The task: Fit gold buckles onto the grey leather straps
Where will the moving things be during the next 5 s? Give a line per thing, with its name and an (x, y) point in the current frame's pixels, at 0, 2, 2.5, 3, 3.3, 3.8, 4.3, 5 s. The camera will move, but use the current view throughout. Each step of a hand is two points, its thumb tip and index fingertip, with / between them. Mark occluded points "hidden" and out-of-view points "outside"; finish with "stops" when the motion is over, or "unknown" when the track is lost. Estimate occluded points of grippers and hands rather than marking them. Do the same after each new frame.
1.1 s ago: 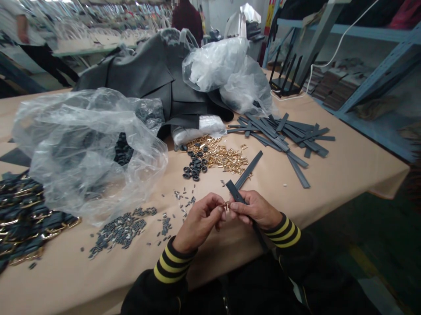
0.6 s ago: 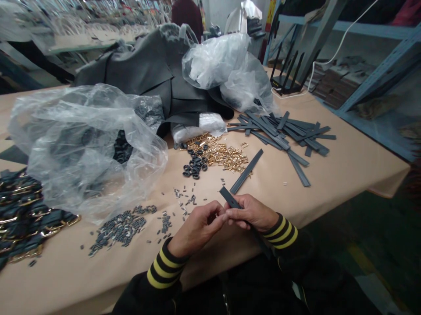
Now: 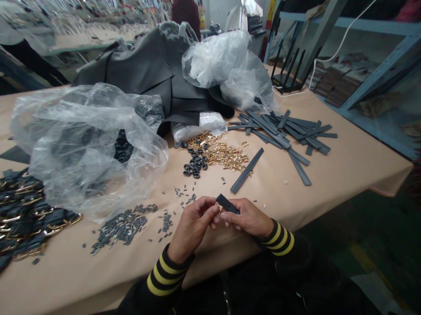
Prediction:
grey leather strap: (237, 213) (229, 212) (230, 211) (226, 210) (225, 224) (225, 215) (215, 210) (202, 198)
small gold buckle: (219, 208) hidden (225, 211) (228, 207) (225, 219) (212, 214) (200, 209) (183, 207)
right hand: (221, 215)/(220, 217) (227, 213)/(223, 214) (227, 213)/(227, 211) (227, 212)/(233, 207) (225, 226)/(229, 219) (226, 218)/(227, 219) (217, 212)/(219, 212) (194, 177)/(195, 178)

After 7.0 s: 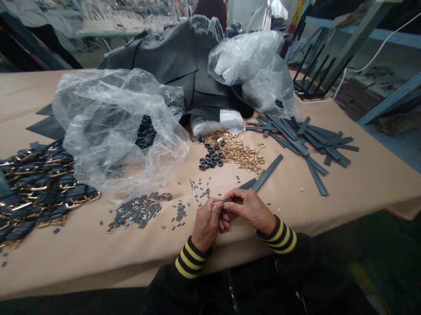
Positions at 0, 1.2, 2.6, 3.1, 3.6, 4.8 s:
grey leather strap: (238, 191) (235, 213) hidden hidden hidden hidden
grey leather strap: (267, 173) (267, 173) (267, 173) (268, 181) (256, 197) (256, 218)
small dark leather loop: (226, 201) (233, 213) hidden hidden hidden hidden
left hand: (221, 202)/(224, 207) (231, 213)/(226, 216) unknown
right hand: (223, 206)/(224, 205) (240, 216)/(244, 227) (278, 178)/(275, 175) (261, 180)/(266, 175) (258, 202)/(258, 192) (241, 208)/(241, 210)

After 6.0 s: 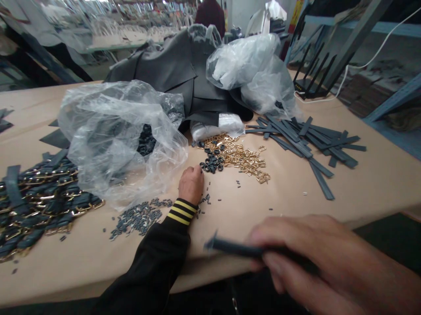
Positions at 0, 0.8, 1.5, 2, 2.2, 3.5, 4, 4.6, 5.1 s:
grey leather strap: (263, 254) (252, 218) (254, 216) (250, 211) (251, 206) (247, 217) (244, 219) (269, 202) (281, 202)
left hand: (202, 174)/(203, 174) (230, 208)/(228, 207) (235, 212)/(235, 216) (241, 211)/(241, 217) (235, 209)/(234, 214) (243, 213)/(239, 212) (231, 207)/(231, 212) (239, 185)/(242, 190) (244, 165)/(245, 168)
right hand: (263, 258)/(253, 255) (241, 213)/(244, 223) (236, 216)/(238, 219) (241, 210)/(241, 210) (240, 210)/(243, 209) (246, 209)/(241, 202) (241, 220)/(240, 219) (255, 196)/(257, 199) (269, 182)/(268, 185)

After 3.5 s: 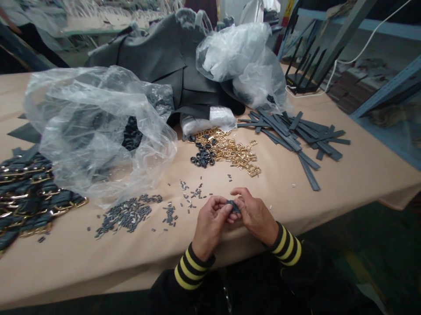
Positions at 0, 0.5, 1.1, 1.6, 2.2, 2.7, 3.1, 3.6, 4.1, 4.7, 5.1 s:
grey leather strap: (237, 209) (234, 212) (259, 194) (270, 193) (253, 203) (245, 205) (240, 212) (240, 215) (234, 209) (238, 209) (244, 217)
small gold buckle: hidden hidden hidden hidden (233, 192) (226, 196) (221, 197) (229, 207) (233, 213) (237, 213) (236, 213)
left hand: (233, 205)/(229, 205) (221, 200)/(221, 205) (230, 179)/(232, 184) (236, 158)/(236, 162) (235, 197)/(233, 201) (225, 198)/(225, 196) (219, 197)/(219, 195) (231, 206)/(229, 206) (233, 210)/(234, 208) (235, 210)/(235, 208) (232, 207)/(234, 207)
right hand: (236, 201)/(231, 195) (231, 212)/(231, 211) (246, 189)/(247, 192) (259, 175)/(258, 178) (236, 197)/(237, 201) (240, 194)/(237, 197) (239, 210)/(236, 209) (241, 216)/(238, 215) (237, 214)/(236, 214) (239, 212)/(239, 213) (239, 215)/(241, 208)

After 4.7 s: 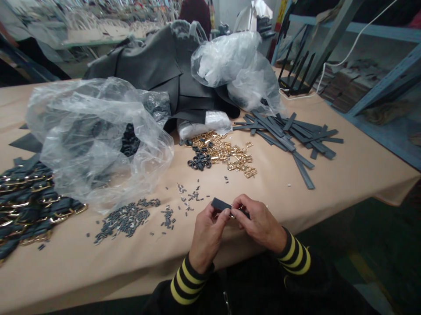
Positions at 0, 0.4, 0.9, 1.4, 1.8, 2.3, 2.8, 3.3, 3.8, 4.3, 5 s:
grey leather strap: (234, 210) (239, 218) (235, 210) (240, 222) (237, 224) (237, 217) (223, 196) (220, 195) (232, 193) (233, 195) (239, 196)
small gold buckle: (232, 214) (232, 214) (235, 209) (230, 221) (224, 218) (218, 214) (208, 203) (205, 202) (207, 204) (208, 205) (214, 210)
small dark leather loop: hidden hidden hidden hidden hidden hidden hidden (213, 174) (230, 201) stops
left hand: (231, 211)/(230, 210) (227, 209)/(229, 208) (231, 218)/(236, 210) (233, 228)/(228, 225) (227, 214)/(220, 221) (229, 216)/(229, 219) (218, 200)/(218, 208) (215, 199)/(216, 207) (218, 202)/(219, 207) (218, 203)/(220, 209) (224, 207)/(223, 213)
right hand: (234, 213)/(234, 214) (234, 216)/(236, 209) (233, 212)/(237, 210) (234, 226)/(235, 225) (239, 232)/(241, 229) (239, 223)/(240, 223) (208, 163)/(208, 164) (217, 173)/(213, 175) (232, 198)/(226, 199) (227, 200)/(228, 198) (230, 202)/(230, 202)

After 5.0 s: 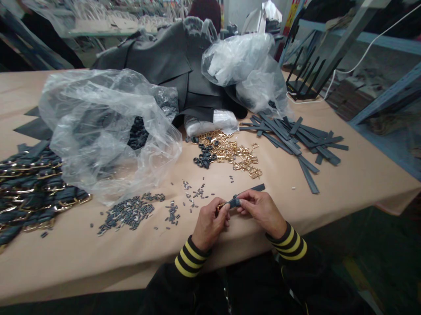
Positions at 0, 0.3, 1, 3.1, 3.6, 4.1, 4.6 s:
grey leather strap: (308, 176) (308, 176) (308, 176) (308, 176) (306, 163) (281, 166) (232, 207)
right hand: (236, 201)/(235, 201) (240, 207)/(233, 201) (230, 210)/(231, 205) (292, 162)/(291, 163) (304, 167)/(311, 163) (285, 176)/(285, 183) (252, 226)/(255, 234)

